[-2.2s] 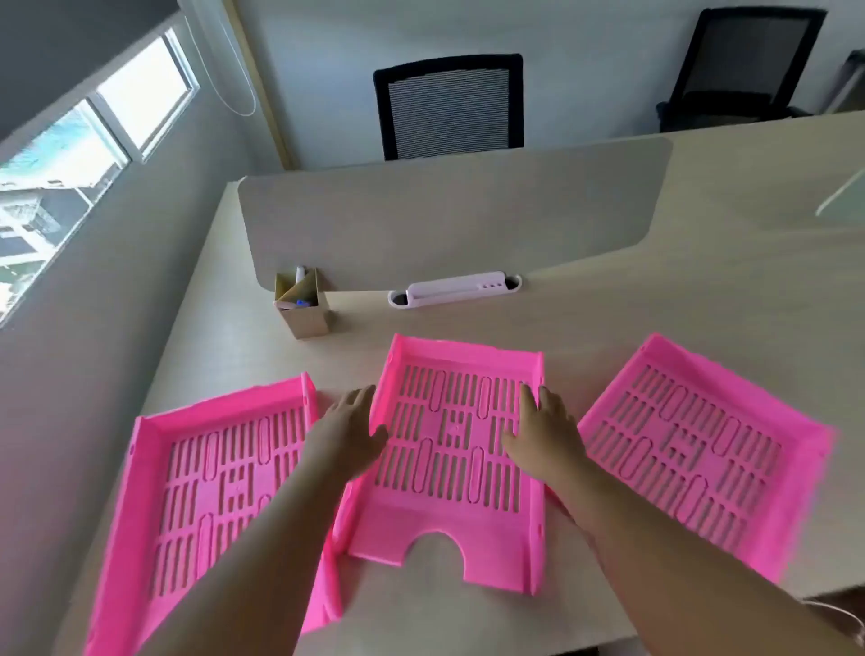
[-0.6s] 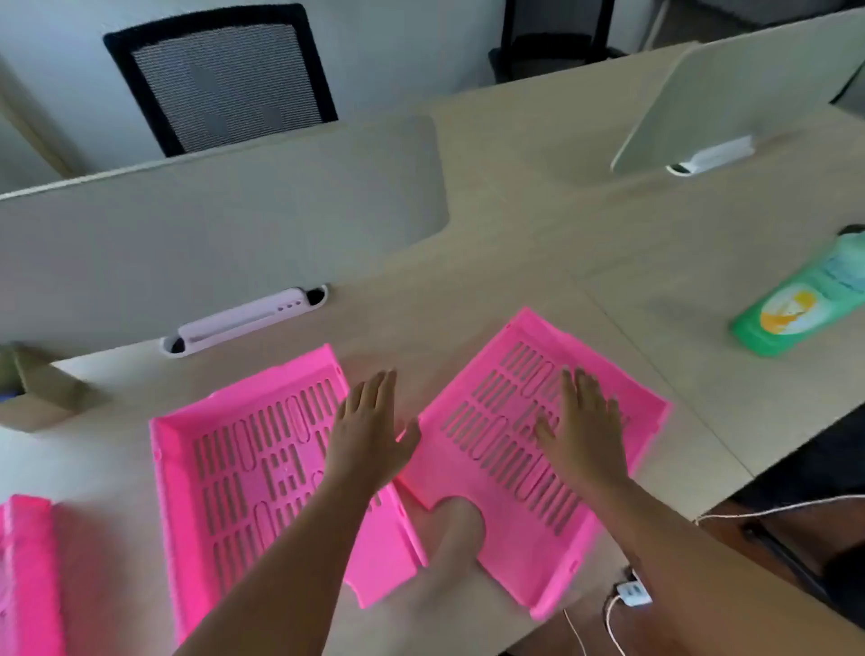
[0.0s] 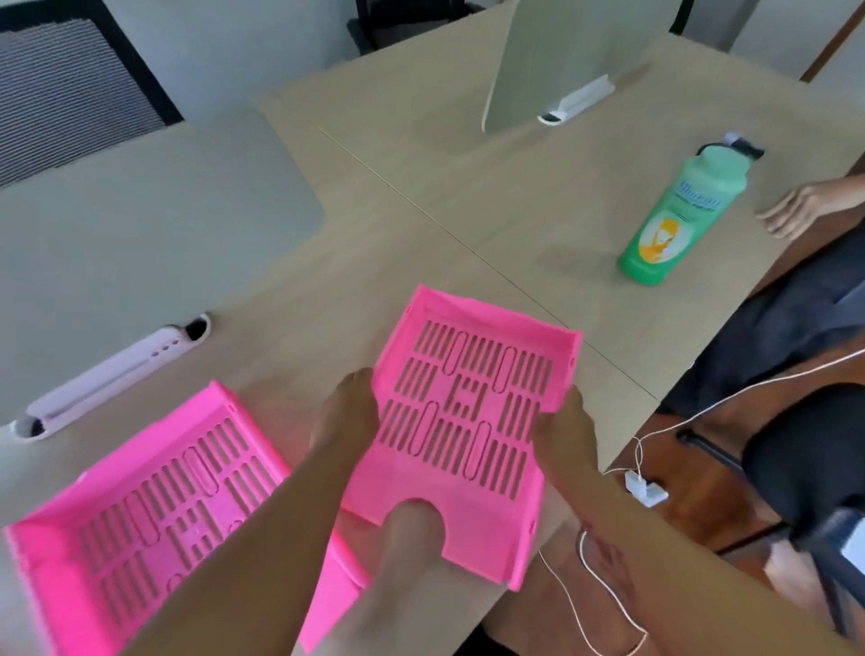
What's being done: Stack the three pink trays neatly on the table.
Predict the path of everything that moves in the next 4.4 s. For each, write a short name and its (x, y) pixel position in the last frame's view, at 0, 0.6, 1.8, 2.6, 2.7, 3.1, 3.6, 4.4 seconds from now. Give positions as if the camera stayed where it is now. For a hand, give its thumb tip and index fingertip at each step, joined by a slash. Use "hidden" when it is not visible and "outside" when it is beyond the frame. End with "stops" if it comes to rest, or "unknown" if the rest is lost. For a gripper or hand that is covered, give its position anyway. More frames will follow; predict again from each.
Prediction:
pink plastic letter tray: (459, 417) (280, 401) (189, 541) (189, 528) (179, 532) stops
left hand: (361, 394)/(375, 384) (121, 445)/(139, 424) outside (27, 651)/(93, 655) outside/(47, 655) outside outside outside
right hand: (551, 416)/(561, 397) (360, 331)/(355, 333) (238, 432)/(244, 423) (238, 456)/(270, 418) (202, 463)/(220, 412) outside outside outside

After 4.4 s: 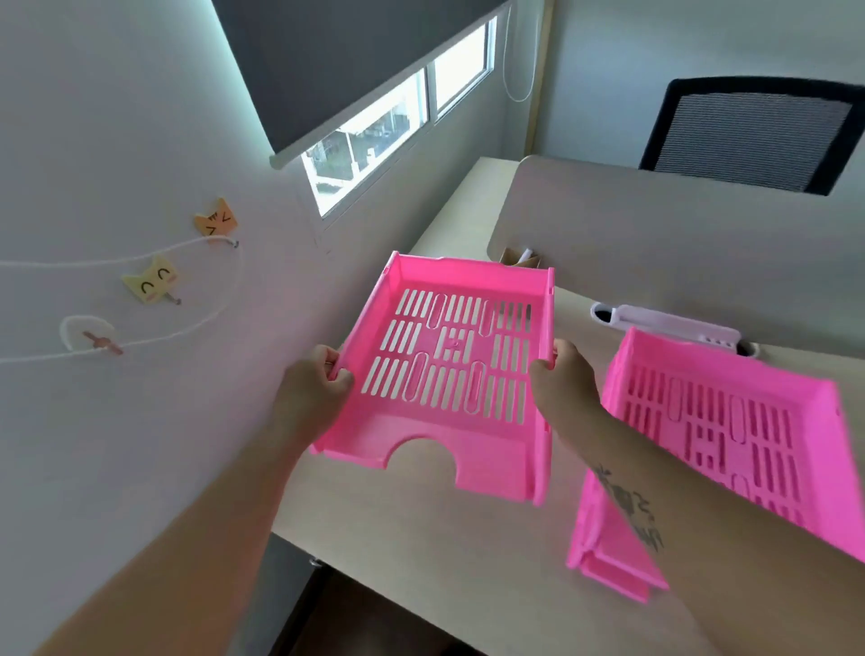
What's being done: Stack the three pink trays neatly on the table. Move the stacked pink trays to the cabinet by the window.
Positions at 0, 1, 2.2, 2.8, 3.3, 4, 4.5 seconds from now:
pink plastic letter tray: (683, 494) (683, 494) (690, 531) (734, 483) (745, 363) outside hidden
pink plastic letter tray: (705, 453) (705, 453) (707, 496) (757, 437) (777, 304) outside hidden
pink plastic letter tray: (451, 363) (740, 465) (734, 454) (804, 358) outside hidden hidden
left hand: (342, 371)/(343, 371) (624, 453)/(632, 458) (632, 517)/(627, 511) (668, 397)/(668, 416) (696, 280)/(656, 301) unknown
right hand: (547, 365)/(542, 358) outside (859, 614)/(831, 599) outside outside unknown

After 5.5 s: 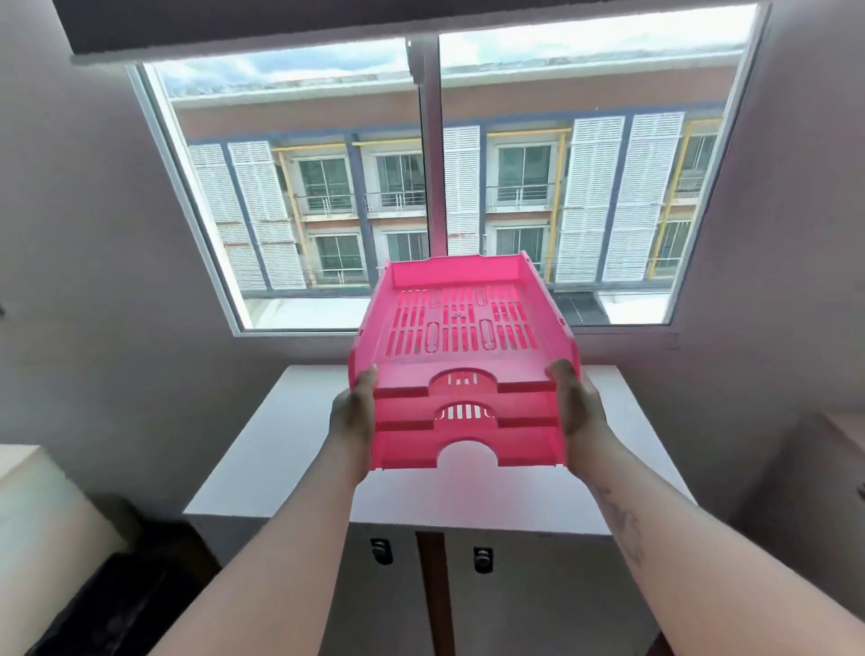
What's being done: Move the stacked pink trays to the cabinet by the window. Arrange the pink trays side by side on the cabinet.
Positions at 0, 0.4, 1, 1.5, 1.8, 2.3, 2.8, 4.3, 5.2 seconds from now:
pink plastic letter tray: (465, 427) (459, 466) (456, 446) stops
pink plastic letter tray: (464, 390) (457, 429) (454, 424) (454, 424) (454, 424) (454, 424) (454, 424) (458, 408) (610, 392)
pink plastic letter tray: (461, 329) (451, 370) (454, 379) (454, 371) (398, 340) (277, 379) (285, 437) stops
left hand: (374, 369)/(393, 380) (377, 413)/(391, 422) (382, 390)/(380, 402) (367, 383)/(377, 394) (304, 355)/(312, 363) (185, 407)/(194, 407) (195, 473)/(213, 466) (388, 409)/(386, 416) (531, 381)/(528, 384)
right hand: (551, 368)/(536, 369) (527, 417)/(519, 413) (530, 372)/(540, 384) (529, 370)/(518, 372) (462, 328)/(464, 329) (336, 373)/(341, 365) (355, 439)/(360, 421) (533, 411)/(528, 409) (713, 403)/(697, 401)

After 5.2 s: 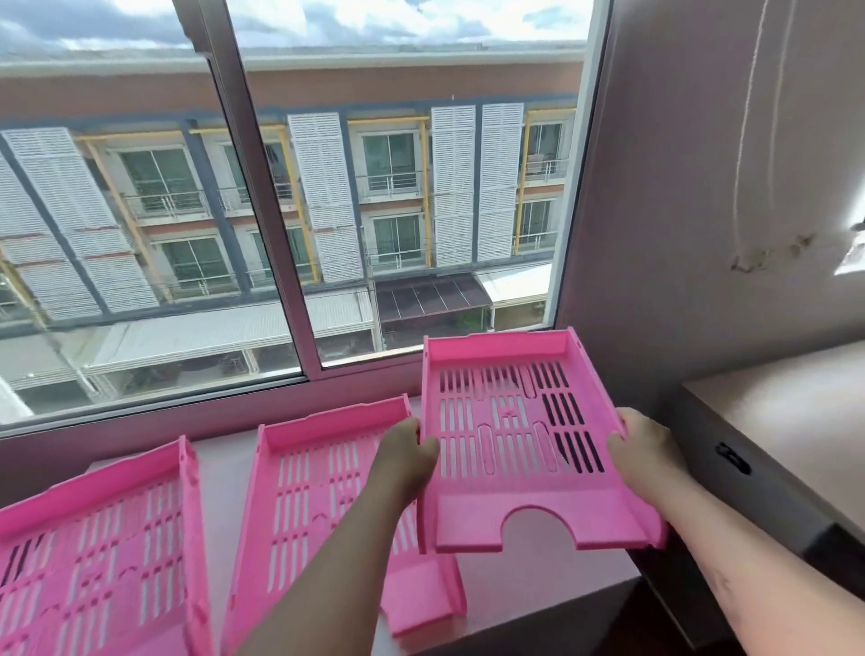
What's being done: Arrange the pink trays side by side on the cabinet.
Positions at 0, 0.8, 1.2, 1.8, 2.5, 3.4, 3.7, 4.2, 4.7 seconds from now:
pink plastic letter tray: (331, 521) (331, 521) (331, 521) (347, 513) (332, 484) stops
pink plastic letter tray: (515, 433) (544, 483) (506, 473) (503, 464) (480, 446) stops
pink plastic letter tray: (88, 582) (88, 582) (88, 582) (88, 582) (88, 582) (87, 600) (98, 585) (143, 528) (142, 528)
left hand: (427, 440)/(424, 449) (474, 485)/(450, 463) (462, 509)/(417, 481) (467, 549)/(427, 489) (443, 520)/(402, 458) (196, 548)/(170, 544) (190, 548)/(187, 528) (217, 519)/(217, 509) (225, 566)/(206, 523)
right hand: (620, 432)/(603, 430) (647, 486)/(624, 468) (588, 464)/(590, 428) (523, 537)/(512, 488) (494, 512)/(487, 466) (305, 539)/(315, 497) (288, 565)/(307, 516) (282, 561)/(305, 514) (277, 566)/(301, 519)

